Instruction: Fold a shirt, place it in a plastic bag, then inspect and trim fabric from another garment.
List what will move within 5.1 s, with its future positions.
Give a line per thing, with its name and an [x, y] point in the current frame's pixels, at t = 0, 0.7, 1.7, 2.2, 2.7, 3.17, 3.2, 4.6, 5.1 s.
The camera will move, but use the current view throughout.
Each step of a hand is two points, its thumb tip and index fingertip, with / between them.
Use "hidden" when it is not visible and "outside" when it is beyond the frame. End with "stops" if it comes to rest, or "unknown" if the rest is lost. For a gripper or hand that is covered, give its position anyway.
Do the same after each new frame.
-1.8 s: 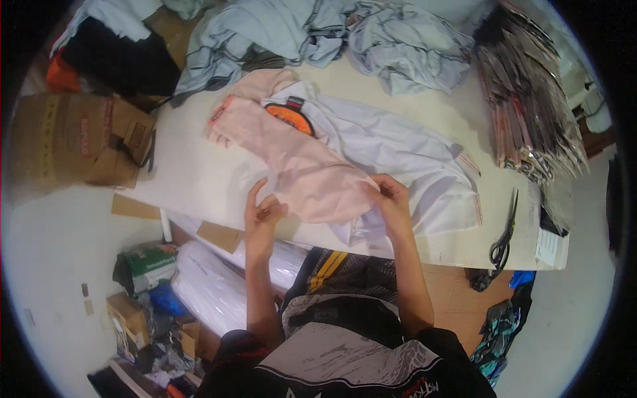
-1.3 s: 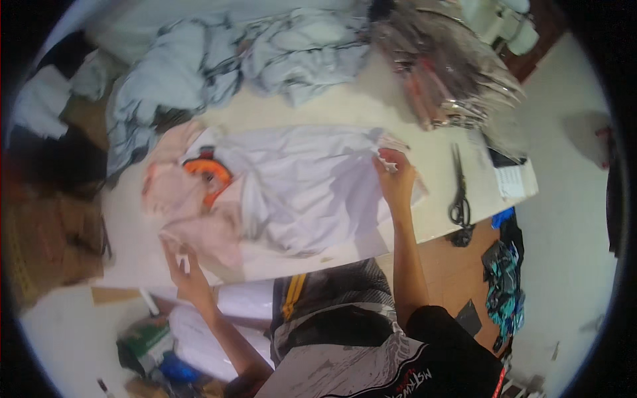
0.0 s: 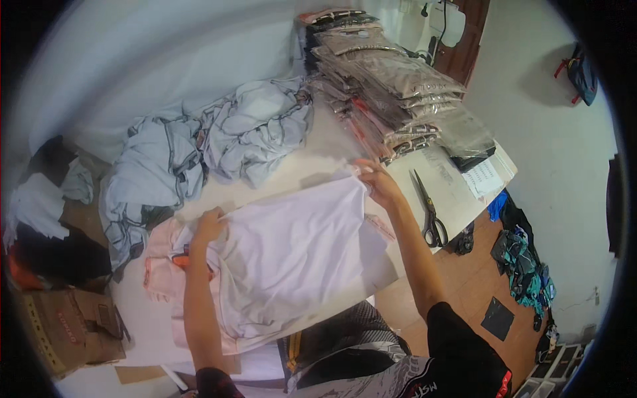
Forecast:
pink and white shirt: [274, 257] [252, 199] [281, 223] [269, 227] [262, 226] [259, 234] [262, 235] [245, 213] [248, 241]
left hand: [224, 219]/[219, 213] [170, 258]/[162, 246] [226, 290]/[222, 274] [222, 291]/[220, 277] [203, 286]/[206, 276] [218, 293]/[213, 279] [219, 294]/[214, 280] [268, 313]/[256, 300] [314, 295]/[314, 287]
right hand: [360, 174]/[353, 164] [391, 179]/[384, 163] [377, 303]/[352, 305] [345, 215]/[353, 209] [347, 220]/[348, 212] [361, 220]/[349, 208] [364, 218]/[352, 206] [345, 253]/[343, 233] [321, 296]/[317, 275]

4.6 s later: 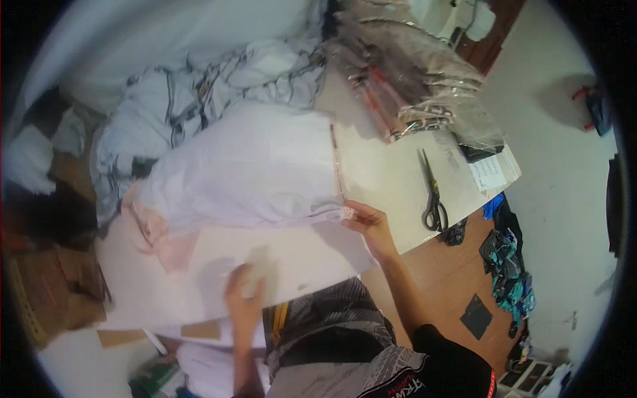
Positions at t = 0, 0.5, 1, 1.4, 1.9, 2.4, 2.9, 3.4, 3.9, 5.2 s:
pink and white shirt: [244, 169] [244, 200] [245, 197] [247, 196] [240, 198] [231, 209] [228, 210] [236, 210] [232, 218] [219, 225]
left hand: [257, 279]/[245, 264] [308, 264]/[308, 256] [304, 265]/[308, 262] [306, 268]/[308, 264] [277, 293]/[276, 290] [190, 294]/[187, 288] [203, 291]/[205, 284] [213, 290]/[216, 276] [264, 313]/[258, 306] [295, 266]/[287, 244]
right hand: [346, 224]/[346, 203] [316, 267]/[314, 244] [314, 268]/[314, 251] [323, 257]/[319, 250] [334, 211]/[319, 195] [338, 196]/[332, 172] [354, 195]/[352, 175] [357, 192]/[352, 175] [356, 189]/[351, 173] [312, 267]/[297, 253]

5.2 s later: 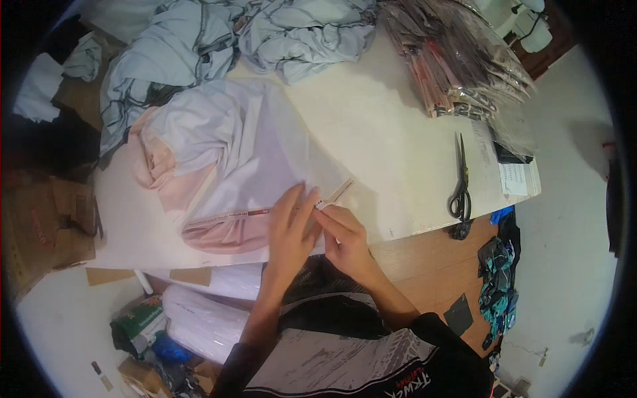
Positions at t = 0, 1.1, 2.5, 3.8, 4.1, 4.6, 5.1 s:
pink and white shirt: [234, 161] [236, 171] [241, 177] stops
large black scissors: [463, 179] [463, 179] [463, 179] [463, 179] [463, 179] [462, 175] [451, 203]
left hand: [310, 220]/[307, 194] [293, 235]/[295, 231] [315, 245]/[314, 228] [312, 233]/[311, 226] [324, 240]/[322, 227] [322, 229]/[324, 228] [329, 228]/[329, 228]
right hand: [328, 224]/[316, 206] [329, 222]/[336, 223] [338, 231]/[345, 236] [338, 238]/[341, 239] [341, 241]/[345, 241] [453, 204]/[460, 194] [448, 229]/[449, 224]

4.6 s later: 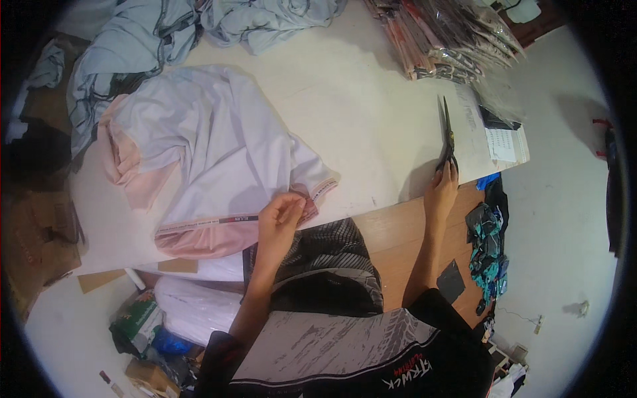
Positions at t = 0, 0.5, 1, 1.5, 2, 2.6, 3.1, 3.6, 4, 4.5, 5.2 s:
pink and white shirt: [214, 159] [210, 159] [209, 159] [208, 161] [207, 162] [213, 159] [203, 159] stops
large black scissors: [449, 141] [436, 170] [354, 254] [350, 248] [362, 248] [379, 164] [338, 173] [328, 176] [319, 200] [323, 198] [326, 139]
left hand: [300, 203]/[303, 202] [308, 202]/[307, 201] [311, 202]/[312, 202] [312, 203]/[311, 202] [311, 201]/[312, 200] [310, 220]/[309, 204] [258, 232]/[252, 212] [248, 218]/[242, 202] [265, 209]/[256, 198] [282, 210]/[268, 191] [295, 212]/[281, 191]
right hand: [440, 171]/[447, 161] [436, 198]/[436, 192] [374, 300]/[381, 298] [364, 291]/[374, 290] [367, 286]/[380, 288] [373, 194]/[383, 208] [342, 212]/[352, 221] [329, 229]/[341, 232] [324, 254]/[341, 252] [325, 252]/[344, 251] [309, 201]/[323, 195]

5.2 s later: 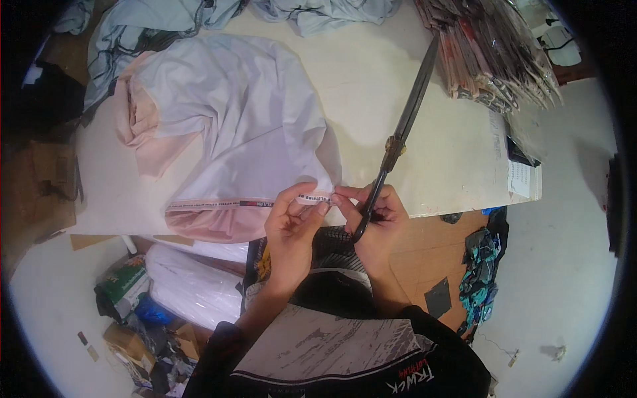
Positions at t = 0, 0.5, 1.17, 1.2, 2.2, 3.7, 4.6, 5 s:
large black scissors: [394, 147] [414, 161] [400, 156] [401, 156] [407, 164] [373, 236] [404, 153] [429, 150]
left hand: [323, 209]/[312, 184] [318, 203]/[306, 180] [327, 209]/[316, 187] [326, 208]/[315, 186] [322, 202]/[312, 181] [324, 193]/[306, 167] [355, 201]/[356, 169] [318, 174]/[286, 131]
right hand: [340, 200]/[356, 197] [356, 203]/[377, 206] [346, 201]/[368, 206] [346, 200]/[369, 206] [356, 209]/[375, 212] [361, 265]/[381, 271] [364, 197]/[379, 193] [388, 186]/[397, 190]

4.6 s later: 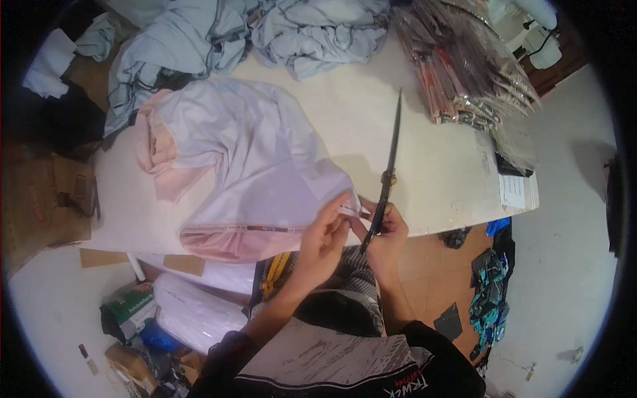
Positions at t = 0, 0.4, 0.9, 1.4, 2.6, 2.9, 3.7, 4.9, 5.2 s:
pink and white shirt: [241, 169] [243, 165] [256, 158] [247, 138] [275, 148] [270, 151] stops
large black scissors: [388, 179] [412, 174] [430, 173] [449, 191] [335, 226] [327, 243] [330, 237] [337, 230] [341, 229]
left hand: [346, 224]/[346, 195] [314, 202]/[286, 165] [297, 193]/[271, 168] [334, 155]/[336, 134] [278, 186]/[281, 183] [276, 181]/[280, 180] [274, 185]/[277, 187] [267, 189]/[272, 192] [267, 189]/[273, 191]
right hand: [355, 220]/[368, 216] [377, 210]/[385, 213] [419, 203]/[420, 204] [423, 219]/[425, 227] [333, 270]/[342, 271] [330, 283]/[340, 281] [335, 277]/[345, 272] [344, 268]/[352, 263] [348, 264]/[357, 261]

